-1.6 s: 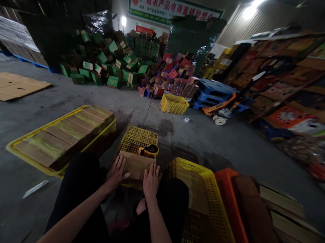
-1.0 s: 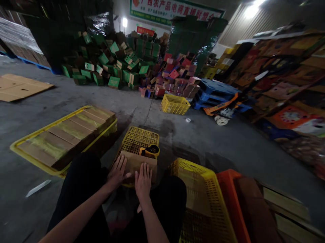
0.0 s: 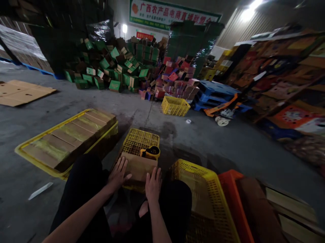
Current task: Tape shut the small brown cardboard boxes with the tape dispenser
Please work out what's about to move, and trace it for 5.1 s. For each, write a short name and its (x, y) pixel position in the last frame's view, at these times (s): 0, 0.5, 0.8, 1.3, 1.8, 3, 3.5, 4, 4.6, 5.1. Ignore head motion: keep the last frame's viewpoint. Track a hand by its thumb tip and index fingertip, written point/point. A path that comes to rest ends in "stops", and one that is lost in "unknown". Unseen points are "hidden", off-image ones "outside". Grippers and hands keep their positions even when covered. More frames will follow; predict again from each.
left hand: (130, 174)/(127, 160) (136, 176)/(135, 164) (140, 177)/(142, 166) (143, 177)/(148, 169) (136, 178)/(141, 170) (126, 173)/(125, 162) (125, 171)/(125, 161) (123, 168)/(126, 161) stops
right hand: (148, 174)/(155, 167) (148, 173)/(154, 166) (148, 173)/(153, 166) (149, 174)/(152, 166) (149, 174)/(153, 167) (148, 174)/(153, 167) (143, 173)/(150, 165) (126, 170)/(130, 161) (132, 170)/(135, 160) (148, 170)/(155, 164)

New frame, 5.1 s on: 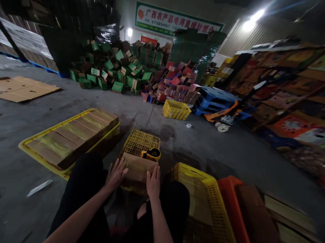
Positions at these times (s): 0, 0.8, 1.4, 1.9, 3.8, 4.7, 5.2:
small brown cardboard box: (139, 169) (138, 169) (137, 170) (138, 172) (131, 162) (140, 163) (141, 162)
left hand: (125, 169)/(126, 161) (143, 180)/(145, 169) (140, 180)/(144, 170) (124, 170)/(122, 159) (135, 173)/(135, 154) (152, 171)/(153, 160) (136, 168)/(139, 158)
right hand: (149, 172)/(156, 166) (150, 173)/(156, 167) (156, 173)/(156, 168) (153, 173)/(156, 166) (147, 166)/(143, 164) (152, 153)/(151, 148) (150, 153)/(151, 148)

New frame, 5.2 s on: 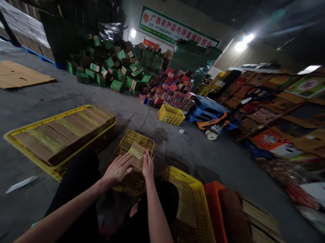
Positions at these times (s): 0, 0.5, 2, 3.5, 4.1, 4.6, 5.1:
small brown cardboard box: (136, 163) (138, 160) (137, 152) (138, 158) (138, 157) stops
left hand: (131, 168)/(135, 158) (132, 164)/(136, 157) (133, 164)/(135, 159) (131, 164)/(135, 160) (140, 166)/(144, 157) (145, 160)/(146, 151) (145, 162)/(144, 148)
right hand: (146, 154)/(146, 149) (146, 151)/(145, 145) (131, 151)/(131, 143) (142, 161)/(139, 156) (149, 163)/(145, 159) stops

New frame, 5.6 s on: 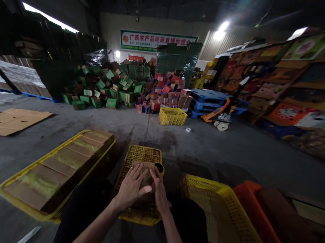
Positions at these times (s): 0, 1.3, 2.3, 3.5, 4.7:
left hand: (150, 188)/(148, 169) (150, 187)/(148, 169) (152, 196)/(153, 183) (139, 200)/(142, 187) (134, 183)/(134, 169)
right hand: (157, 178)/(151, 169) (164, 185)/(154, 183) (161, 177)/(152, 173) (159, 178)/(150, 173) (158, 178)/(150, 172)

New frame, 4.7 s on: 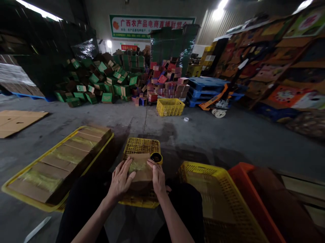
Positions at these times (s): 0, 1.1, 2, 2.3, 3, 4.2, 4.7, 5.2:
small brown cardboard box: (139, 173) (139, 173) (139, 173) (140, 173) (141, 172) (140, 172) (143, 170) (150, 176)
left hand: (132, 172)/(131, 159) (134, 173)/(137, 163) (137, 175)/(140, 170) (143, 176)/(142, 167) (150, 187)/(150, 164) (129, 181)/(132, 174) unknown
right hand: (154, 166)/(147, 161) (154, 167)/(147, 162) (155, 167)/(147, 163) (155, 167)/(148, 163) (154, 167)/(148, 164) (154, 168)/(148, 164) (156, 166)/(154, 162) (171, 174)/(169, 167)

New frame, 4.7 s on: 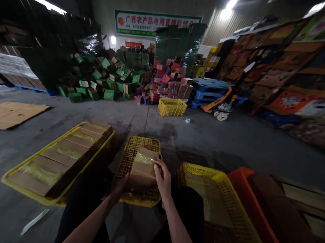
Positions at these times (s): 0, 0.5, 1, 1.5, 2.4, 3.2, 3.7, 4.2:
small brown cardboard box: (144, 169) (150, 176) (137, 181) (138, 184) (138, 183) (140, 179) stops
right hand: (156, 166)/(155, 162) (172, 176)/(170, 168) (157, 175)/(151, 181) (157, 175)/(154, 178) (133, 187)/(137, 176) (123, 182)/(126, 171) (120, 179)/(119, 171) (120, 184)/(117, 174)

